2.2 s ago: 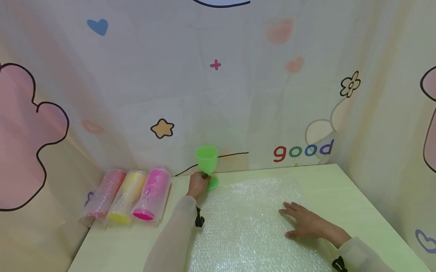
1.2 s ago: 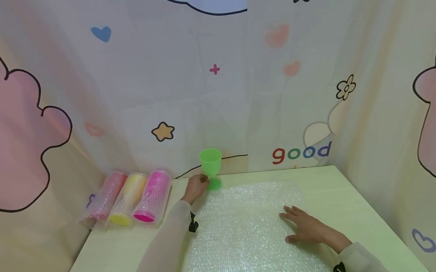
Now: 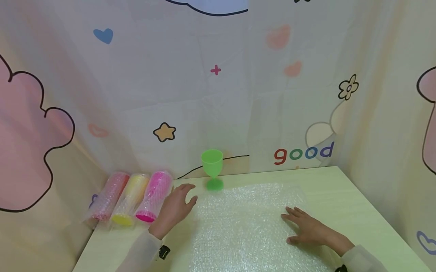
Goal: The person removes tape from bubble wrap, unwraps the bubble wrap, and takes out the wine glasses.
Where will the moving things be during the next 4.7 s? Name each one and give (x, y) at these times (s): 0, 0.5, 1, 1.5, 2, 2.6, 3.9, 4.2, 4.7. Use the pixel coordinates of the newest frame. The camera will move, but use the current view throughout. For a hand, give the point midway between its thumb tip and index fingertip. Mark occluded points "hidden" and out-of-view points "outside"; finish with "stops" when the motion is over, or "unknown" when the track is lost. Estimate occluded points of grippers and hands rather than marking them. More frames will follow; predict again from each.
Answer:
magenta plastic wine glass: (154, 196) (154, 196) (154, 196) (159, 195) (161, 196) (164, 194) (199, 199) (213, 202) (233, 208)
clear bubble wrap sheet: (155, 198) (155, 198) (155, 198) (161, 198) (163, 198) (166, 197) (201, 204) (215, 206) (235, 213)
left hand: (199, 188) (174, 183) (163, 184) (165, 186) (168, 187) (169, 185) (200, 191) (214, 192) (231, 196)

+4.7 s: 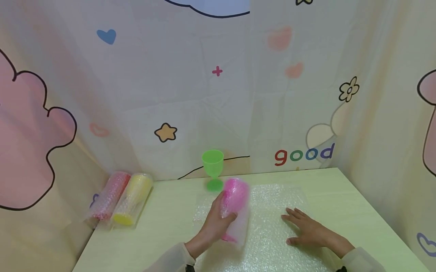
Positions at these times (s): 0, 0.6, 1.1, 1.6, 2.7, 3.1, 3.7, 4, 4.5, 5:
magenta plastic wine glass: (234, 209) (245, 218) (247, 218) (246, 219) (248, 222) stops
clear bubble wrap sheet: (236, 213) (247, 221) (248, 221) (248, 221) (250, 225) stops
left hand: (231, 197) (239, 201) (241, 203) (240, 203) (246, 214) (251, 216) stops

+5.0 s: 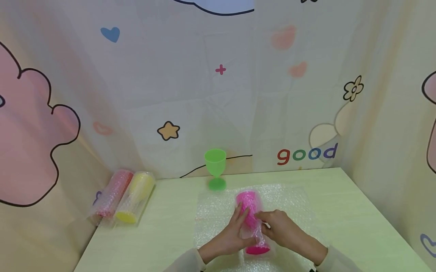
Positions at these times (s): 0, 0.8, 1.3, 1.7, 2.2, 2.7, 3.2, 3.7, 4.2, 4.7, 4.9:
clear bubble wrap sheet: (253, 225) (253, 225) (255, 226) (256, 226) (256, 225) (259, 225) (259, 225) (258, 226) (260, 225) (263, 225) (266, 225)
left hand: (254, 216) (251, 213) (251, 205) (252, 208) (249, 203) (249, 204) (256, 201) (257, 206) stops
right hand: (257, 215) (256, 211) (254, 201) (256, 201) (259, 194) (260, 193) (257, 189) (258, 189) (263, 189) (268, 191) (264, 189)

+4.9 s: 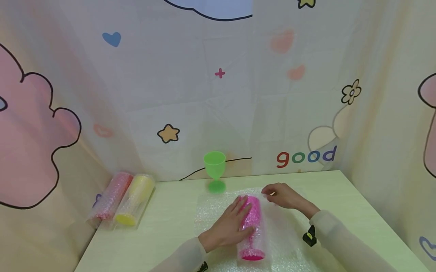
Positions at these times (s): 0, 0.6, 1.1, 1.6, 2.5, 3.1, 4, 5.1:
magenta plastic wine glass: (251, 227) (250, 227) (247, 228) (245, 228) (243, 228) (241, 228) (239, 227) (220, 227)
clear bubble wrap sheet: (266, 227) (265, 228) (265, 227) (265, 226) (264, 227) (262, 226) (258, 227) (247, 225)
left hand: (253, 209) (259, 211) (254, 211) (251, 210) (254, 213) (249, 213) (248, 207) (225, 215)
right hand: (263, 191) (258, 191) (268, 189) (266, 181) (265, 185) (261, 210) (264, 221) unknown

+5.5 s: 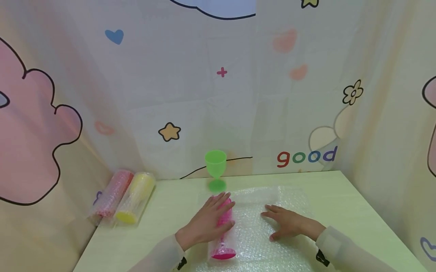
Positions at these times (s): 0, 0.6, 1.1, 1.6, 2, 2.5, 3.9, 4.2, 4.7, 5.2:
magenta plastic wine glass: (223, 226) (217, 226) (210, 226) (203, 226) (198, 227) (193, 227) (195, 227) (188, 228) stops
clear bubble wrap sheet: (248, 224) (245, 225) (240, 225) (237, 225) (235, 225) (232, 225) stops
left hand: (236, 207) (231, 212) (213, 210) (200, 209) (192, 211) (189, 217) (191, 216) (189, 218) (184, 217) (185, 225)

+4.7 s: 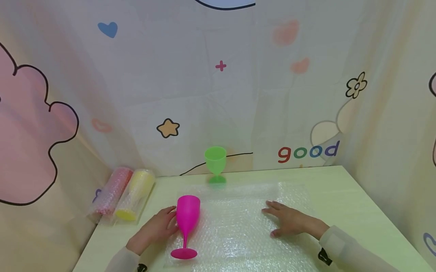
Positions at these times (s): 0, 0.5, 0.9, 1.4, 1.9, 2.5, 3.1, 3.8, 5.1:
magenta plastic wine glass: (187, 225) (187, 225) (185, 226) (182, 226) (172, 209) (167, 190) (171, 176) (180, 163) (195, 162)
left hand: (184, 214) (185, 222) (187, 235) (189, 236) (179, 221) (176, 202) (181, 187) (190, 173) (202, 170)

